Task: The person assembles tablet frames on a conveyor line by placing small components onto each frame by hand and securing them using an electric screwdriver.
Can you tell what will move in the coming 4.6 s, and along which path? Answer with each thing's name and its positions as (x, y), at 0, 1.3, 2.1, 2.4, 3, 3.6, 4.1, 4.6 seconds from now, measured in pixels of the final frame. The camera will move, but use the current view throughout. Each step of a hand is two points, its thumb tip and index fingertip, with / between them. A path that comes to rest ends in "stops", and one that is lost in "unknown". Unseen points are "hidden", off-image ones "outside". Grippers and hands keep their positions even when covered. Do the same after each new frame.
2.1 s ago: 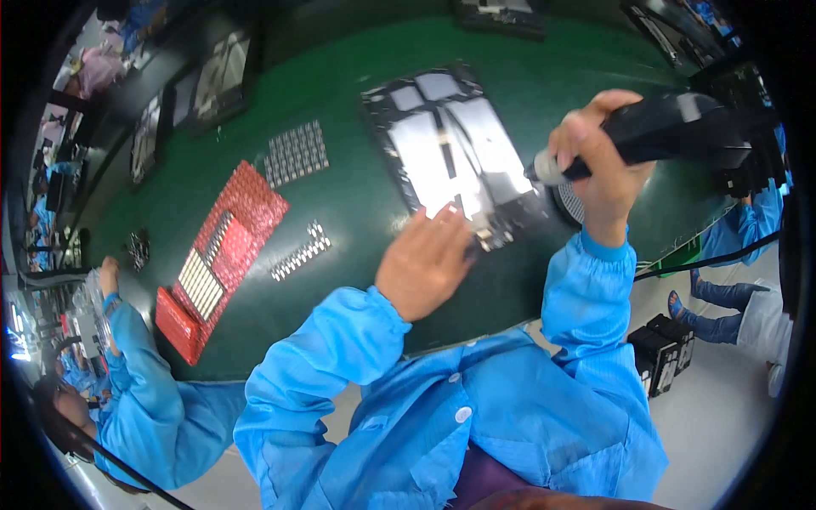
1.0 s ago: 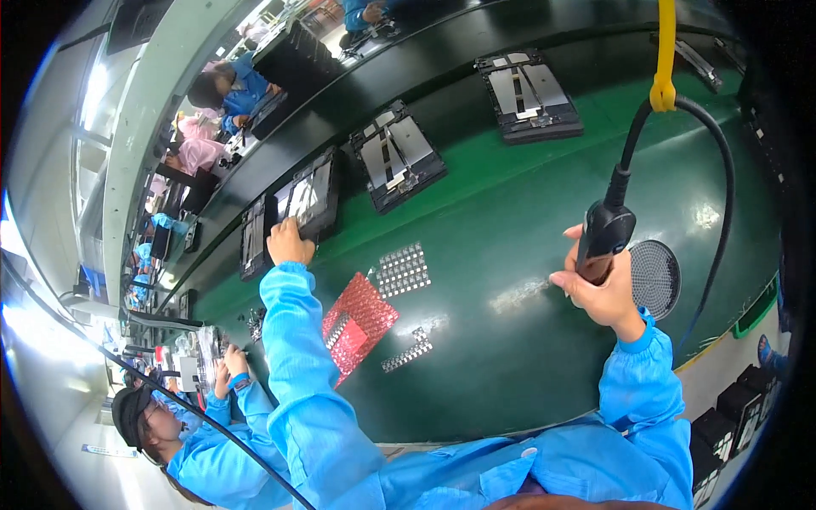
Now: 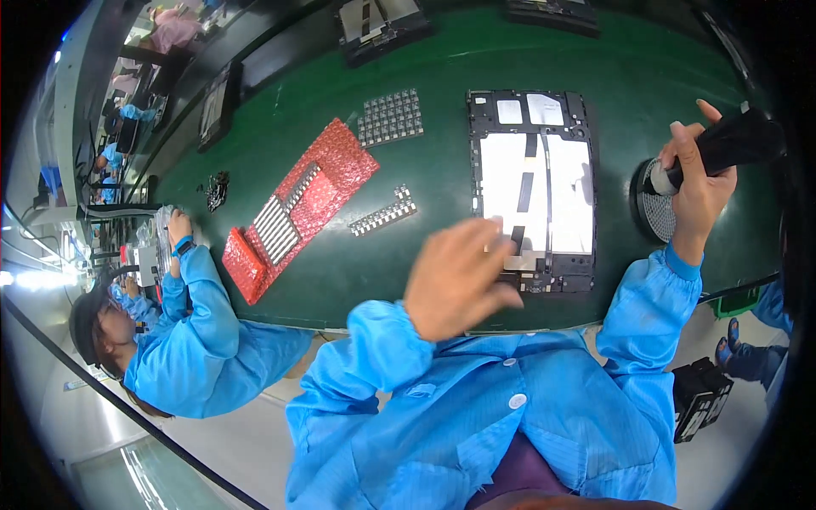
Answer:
black electric screwdriver: (717, 147) (715, 128) (698, 100) (700, 102) (710, 134) (687, 137) (687, 130) (627, 88)
left hand: (494, 276)/(494, 236) (405, 199)/(395, 201) (503, 205)/(502, 195) (465, 180)/(466, 173) (542, 196)/(540, 179) (553, 204)/(551, 193) (478, 166)/(474, 146) (477, 159)/(475, 156)
right hand: (673, 124)/(691, 101) (642, 117)/(666, 91) (648, 83)/(664, 78) (649, 85)/(665, 80) (628, 122)/(655, 86) (580, 142)/(609, 90) (586, 136)/(618, 89) (525, 119)/(547, 60)

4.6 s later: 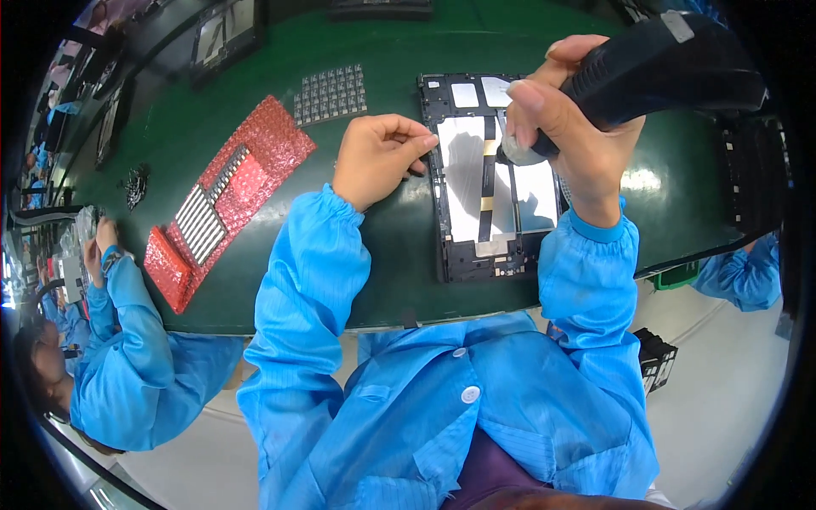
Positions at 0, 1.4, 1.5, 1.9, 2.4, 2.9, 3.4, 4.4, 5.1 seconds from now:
black electric screwdriver: (625, 79) (498, 44) (500, 41) (686, 109) (661, 105) (659, 99) (615, 47) (510, 33) (718, 234)
black tablet frame with silver panels: (491, 176) (491, 176) (491, 176) (491, 176) (491, 176) (491, 176) (514, 173) (504, 167) (465, 23)
narrow strip of small circuit boards: (326, 203) (326, 203) (326, 203) (324, 200) (344, 182) (341, 192) stops
left hand: (432, 139)/(429, 137) (343, 124)/(341, 119) (330, 149)/(322, 139) (338, 181)/(321, 167) (355, 177)/(348, 163) (433, 207)/(421, 189) (512, 281)/(528, 247) (518, 283)/(533, 248) (476, 94)/(472, 58)
right hand: (522, 94)/(550, 44) (395, 93)/(412, 57) (401, 90)/(418, 53) (630, 93)/(650, 68) (620, 83)/(634, 82) (607, 81)/(622, 77) (541, 32)/(563, 13) (431, 63)/(453, 36) (689, 301)/(754, 192)

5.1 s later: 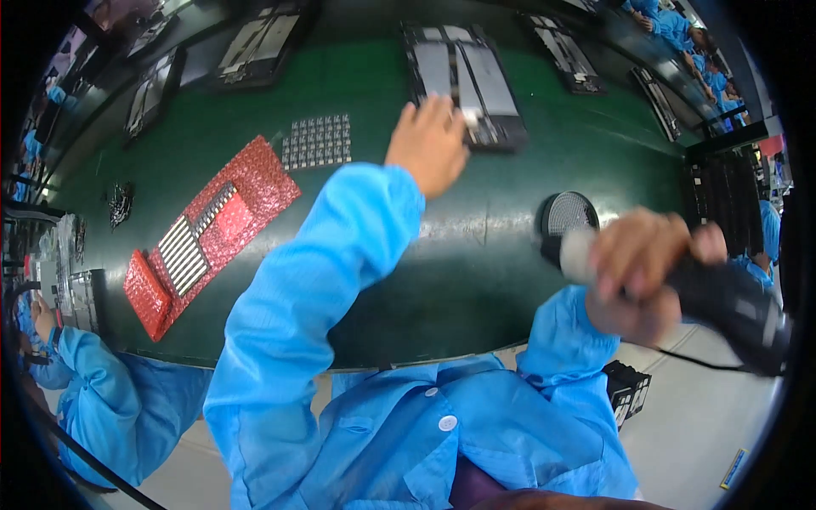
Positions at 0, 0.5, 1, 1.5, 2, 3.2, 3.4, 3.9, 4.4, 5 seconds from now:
black electric screwdriver: (676, 283) (664, 380) (668, 362) (705, 317) (675, 198) (645, 184) (663, 209) stops
black tablet frame with silver panels: (462, 83) (441, 27) stops
black tablet frame with silver panels: (259, 45) (255, 38) (248, 35) (305, 27) (485, 218) (484, 212) (491, 212) (483, 217) stops
narrow strip of small circuit boards: (330, 237) (330, 237) (330, 237) (330, 237) (330, 237) (330, 237) (330, 237) (344, 229) (359, 225) (382, 219)
left hand: (462, 148)/(461, 113) (260, 52)/(241, 58) (192, 65)/(205, 76) (247, 50)/(256, 51) (413, 280)/(426, 277) (504, 315)/(520, 275) (507, 319)/(518, 281) (351, 226)/(337, 206) (366, 219)/(363, 211) (433, 177)/(430, 170)
right hand: (650, 339)/(712, 245) (628, 450)/(689, 397) (644, 414)/(673, 369) (641, 390)/(709, 275) (642, 179)/(657, 170) (618, 166)/(629, 162) (643, 180)/(654, 171) (637, 184)/(650, 174) stops

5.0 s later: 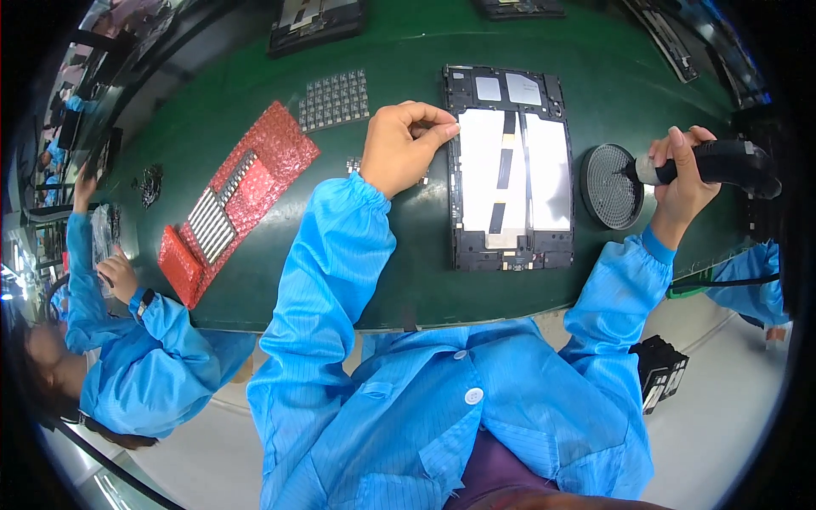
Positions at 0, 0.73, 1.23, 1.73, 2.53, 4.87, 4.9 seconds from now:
black electric screwdriver: (708, 163) (709, 167) (632, 110) (590, 86) (615, 96) (578, 62) (578, 62)
left hand: (453, 129)/(449, 121) (451, 118)/(431, 56) (491, 164)/(472, 93) (489, 159)/(472, 92) (480, 147)/(468, 91) (486, 140)/(474, 95) (486, 139)/(474, 95)
right hand: (674, 132)/(690, 124) (677, 133)/(695, 125) (525, 117)/(554, 74) (484, 108)/(505, 78) (503, 124)/(526, 83) (487, 75)/(511, 49) (487, 76)/(511, 49)

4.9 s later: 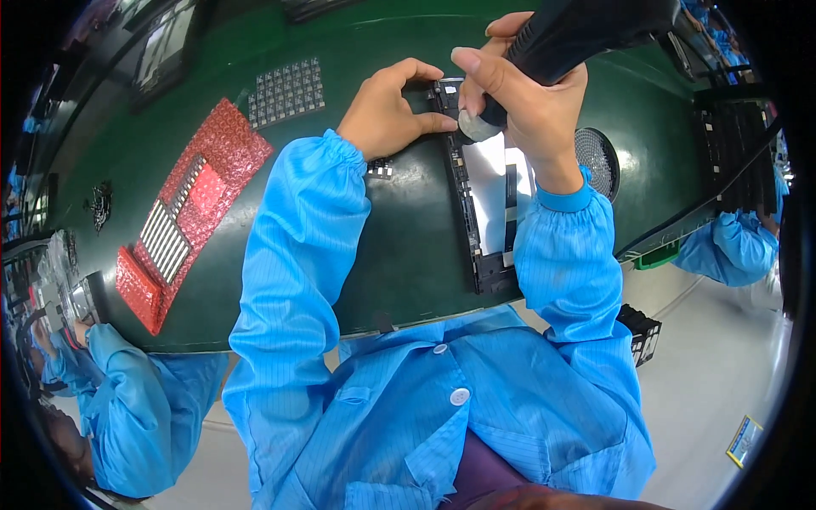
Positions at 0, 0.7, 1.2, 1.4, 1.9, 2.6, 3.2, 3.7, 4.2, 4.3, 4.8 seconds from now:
black electric screwdriver: (561, 45) (558, 61) (683, 138) (674, 134) (589, 102) (576, 91) (630, 108) (691, 155) (683, 134) (682, 128) (685, 134)
black tablet frame with silver panels: (500, 185) (500, 185) (504, 177) (496, 130) outside outside stops
black tablet frame with silver panels: (319, 6) (319, 6) (319, 6) (319, 6) (319, 6) outside (423, 48) (477, 175) (486, 139) stops
round perforated screw tray: (592, 166) (592, 166) (592, 166) (592, 166) (592, 166) (592, 166) (592, 166) (592, 166) (589, 168) (594, 153) (589, 120)
left hand: (452, 126)/(437, 80) (447, 121)/(436, 82) (502, 284)/(518, 268) (474, 237)/(490, 213) (387, 13)/outside (214, 37)/(212, 24) (269, 105)/(283, 56) (417, 297)/(435, 250) (582, 204)/(610, 138) (587, 193)/(612, 127) (592, 160)/(611, 95)
right hand: (463, 57)/(488, 30) (443, 74)/(464, 44) (655, 101)/(667, 88) (627, 105)/(648, 93) (535, 119)/(560, 78) (529, 104)/(550, 74) (571, 116)/(598, 81) (676, 124)/(689, 126) (667, 113)/(683, 118) (670, 109)/(684, 115) (676, 114)/(694, 114)

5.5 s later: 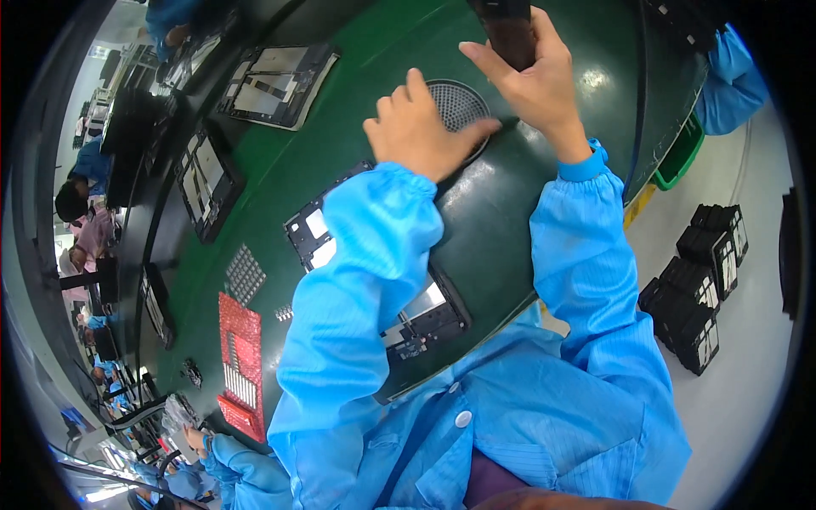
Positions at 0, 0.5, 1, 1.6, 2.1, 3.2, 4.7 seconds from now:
black electric screwdriver: (507, 28) (523, 38) (523, 57) (502, 52) (502, 49) (433, 122) (271, 222)
black tablet frame with silver panels: (338, 242) (338, 242) (389, 247) (392, 226) (377, 239) (357, 264) (357, 264)
round perforated screw tray: (450, 120) (500, 163) (500, 163) (500, 163) (500, 163) (500, 163) hidden
narrow strip of small circuit boards: (284, 312) (284, 312) (284, 312) (284, 312) (284, 312) (317, 301) (333, 296)
left hand: (472, 121)/(410, 78) (472, 236)/(469, 208) (455, 331)/(435, 290) (472, 294)/(453, 257) (454, 319)/(434, 282) (296, 319)/(290, 317) (330, 250)/(321, 240)
right hand: (471, 36)/(493, 10) (489, 29)/outside (479, 95)/(494, 46) (447, 79)/(459, 51) (439, 87)/(450, 48) (380, 141)/(382, 84) (267, 253)/(237, 203)

